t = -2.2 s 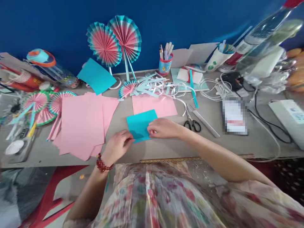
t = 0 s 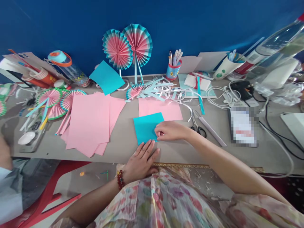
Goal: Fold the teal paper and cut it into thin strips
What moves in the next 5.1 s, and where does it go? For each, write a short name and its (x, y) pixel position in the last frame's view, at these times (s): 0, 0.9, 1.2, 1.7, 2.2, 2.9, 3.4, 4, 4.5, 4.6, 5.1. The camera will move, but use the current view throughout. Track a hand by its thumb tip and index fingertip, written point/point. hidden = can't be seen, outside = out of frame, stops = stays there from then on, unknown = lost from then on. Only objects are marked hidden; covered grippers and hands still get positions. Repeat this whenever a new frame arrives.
left hand: (158, 171)/(159, 149) (159, 171)/(159, 149) (159, 170)/(158, 150) (158, 168)/(158, 150) (160, 169)/(159, 148) (160, 168)/(160, 148) (160, 167)/(160, 149) (164, 167)/(163, 147) stops
right hand: (159, 137)/(161, 138) (159, 137)/(161, 139) (166, 135)/(167, 137) (167, 136)/(170, 137) (169, 135)/(170, 137) (175, 137)/(169, 140) (176, 145)/(168, 140) (172, 145)/(166, 140) (175, 147)/(169, 135) (176, 147)/(173, 133) (172, 148)/(166, 138)

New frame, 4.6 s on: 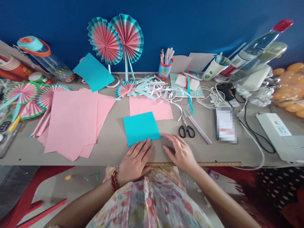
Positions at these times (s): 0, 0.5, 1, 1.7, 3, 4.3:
left hand: (154, 168)/(153, 147) (153, 168)/(153, 148) (149, 169)/(149, 150) (146, 168)/(148, 149) unknown
right hand: (166, 146)/(163, 133) (163, 147)/(156, 138) (162, 147)/(157, 138) (163, 148)/(158, 139) (158, 150)/(157, 139) (161, 149)/(157, 140)

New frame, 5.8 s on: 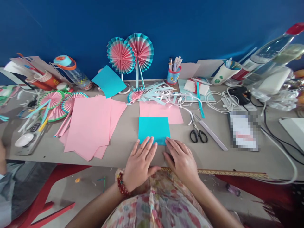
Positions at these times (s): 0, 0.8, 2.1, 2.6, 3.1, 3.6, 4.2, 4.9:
right hand: (166, 152)/(165, 141) (171, 155)/(168, 144) (167, 156)/(166, 142) (161, 157)/(160, 143) (164, 156)/(162, 144) (169, 160)/(169, 142) (163, 157)/(163, 141) (168, 146)/(165, 133)

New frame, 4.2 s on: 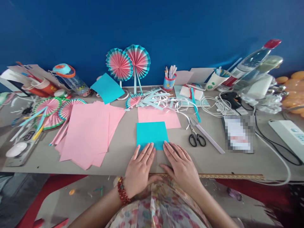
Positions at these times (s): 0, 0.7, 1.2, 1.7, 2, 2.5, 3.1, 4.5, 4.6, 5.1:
teal paper sheet: (152, 136) (152, 137) (150, 137) (149, 139) (150, 138) (152, 128) (157, 140) stops
left hand: (159, 172)/(157, 149) (137, 159)/(138, 148) (137, 156)/(138, 146) (132, 153)/(133, 147) (132, 157)/(135, 158) (138, 147)/(144, 145) (149, 154)/(148, 155) (145, 150)/(142, 151) stops
right hand: (163, 163)/(162, 146) (167, 151)/(164, 138) (168, 150)/(163, 149) (159, 154)/(156, 151) (157, 152)/(153, 149) (169, 152)/(171, 146) (164, 154)/(163, 156) (156, 150)/(158, 150) stops

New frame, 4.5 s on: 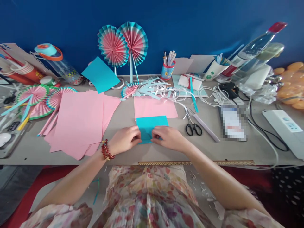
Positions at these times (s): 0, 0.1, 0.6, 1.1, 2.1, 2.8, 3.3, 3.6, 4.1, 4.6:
left hand: (141, 139)/(138, 141) (141, 139)/(138, 141) (141, 139)/(139, 141) (141, 139)/(139, 141) (141, 139)/(138, 141) (143, 142)/(151, 141) stops
right hand: (153, 139)/(155, 139) (153, 140)/(155, 139) (153, 140)/(155, 139) (156, 138)/(156, 139) (156, 138)/(157, 140) (163, 137)/(164, 139) (168, 136)/(169, 139) stops

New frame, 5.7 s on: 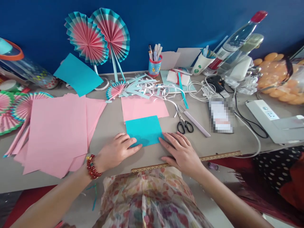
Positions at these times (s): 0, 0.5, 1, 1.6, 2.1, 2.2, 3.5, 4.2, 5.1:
teal paper sheet: (144, 131) (144, 131) (144, 131) (144, 132) (144, 131) (145, 131) (139, 127) stops
left hand: (130, 148)/(141, 146) (130, 148)/(138, 148) (150, 171)/(147, 141) (137, 172)/(136, 146) (136, 169)/(136, 146) (137, 171)/(136, 146) (120, 137)/(130, 134) (133, 135)/(132, 138) (128, 134)/(128, 137)
right hand: (163, 156)/(159, 140) (163, 156)/(160, 140) (163, 156)/(159, 140) (144, 168)/(143, 143) (165, 158)/(166, 139) (167, 154)/(168, 137) (170, 137)/(166, 136) (144, 137)/(144, 135) (139, 134)/(143, 134)

